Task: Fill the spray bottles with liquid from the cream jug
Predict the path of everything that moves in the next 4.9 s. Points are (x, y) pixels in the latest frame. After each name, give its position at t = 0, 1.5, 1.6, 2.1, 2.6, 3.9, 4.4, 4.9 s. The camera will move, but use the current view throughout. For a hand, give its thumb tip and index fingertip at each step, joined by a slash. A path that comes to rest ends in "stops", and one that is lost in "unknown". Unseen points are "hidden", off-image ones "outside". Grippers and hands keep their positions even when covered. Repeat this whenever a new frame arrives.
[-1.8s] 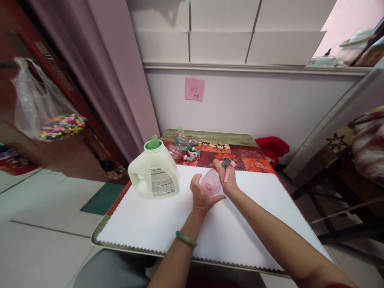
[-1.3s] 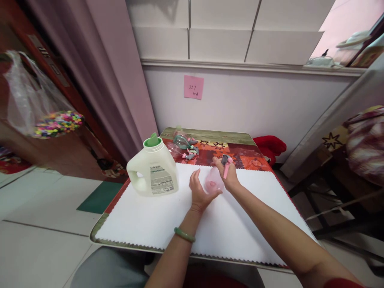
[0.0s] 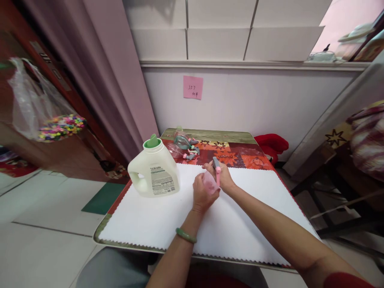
cream jug with green spout: (155, 171) (155, 171) (155, 171) (155, 171) (155, 171) hidden (162, 173) (160, 177)
translucent pink spray bottle: (209, 183) (213, 169) stops
pink and grey trigger spray head: (217, 166) (242, 174) (242, 173) (240, 168) (240, 170) (249, 173) stops
left hand: (217, 190)/(205, 174) (219, 176)/(206, 163) (219, 178)/(205, 163) (208, 194)/(197, 179) (202, 202)/(196, 193) unknown
right hand: (204, 164)/(209, 170) (249, 174)/(246, 172) (249, 173)/(246, 172) (244, 168)/(242, 164) (245, 170)/(247, 175) (170, 175)/(179, 158) (171, 176)/(178, 157) (173, 174)/(181, 161)

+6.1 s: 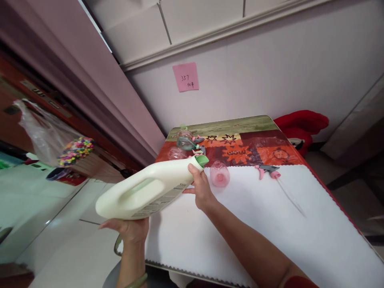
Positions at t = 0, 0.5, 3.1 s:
cream jug with green spout: (151, 189) (153, 182) (150, 177)
left hand: (101, 223)/(127, 186) (110, 202)/(130, 178) unknown
right hand: (189, 165)/(188, 164) (195, 166)/(191, 164) (199, 162)/(191, 162)

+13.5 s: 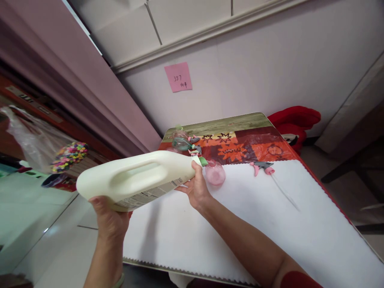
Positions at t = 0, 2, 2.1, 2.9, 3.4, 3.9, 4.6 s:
cream jug with green spout: (139, 179) (146, 190) stops
translucent pink spray bottle: (215, 174) (215, 174) (215, 174) (214, 170) (213, 185) (199, 198) (185, 217)
pink and grey trigger spray head: (263, 166) (263, 166) (263, 166) (264, 160) (376, 3) (222, 113) (190, 163)
left hand: (90, 197)/(113, 174) (133, 195)/(126, 192) (131, 201)/(117, 202) (225, 179)/(207, 168) (224, 196)/(200, 181) (212, 212)/(188, 188) (156, 206)/(199, 205)
right hand: (193, 163)/(185, 162) (157, 206)/(155, 196) (186, 185)/(187, 182) (264, 163)/(272, 166) (321, 34)/(285, 66) (189, 150)/(203, 137) (173, 185)/(175, 174)

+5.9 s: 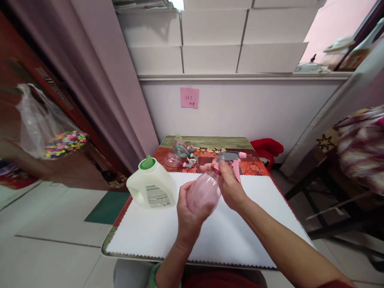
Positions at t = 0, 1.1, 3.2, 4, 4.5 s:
translucent pink spray bottle: (203, 193) (202, 189) (225, 182) (253, 153) (252, 155)
pink and grey trigger spray head: (229, 158) (238, 156) (231, 161) (260, 143) (261, 144)
left hand: (213, 200)/(196, 185) (217, 198)/(184, 185) unknown
right hand: (222, 160)/(212, 166) (223, 158)/(209, 161) (217, 186)/(222, 173) (248, 155)/(257, 150) (249, 157)/(258, 151)

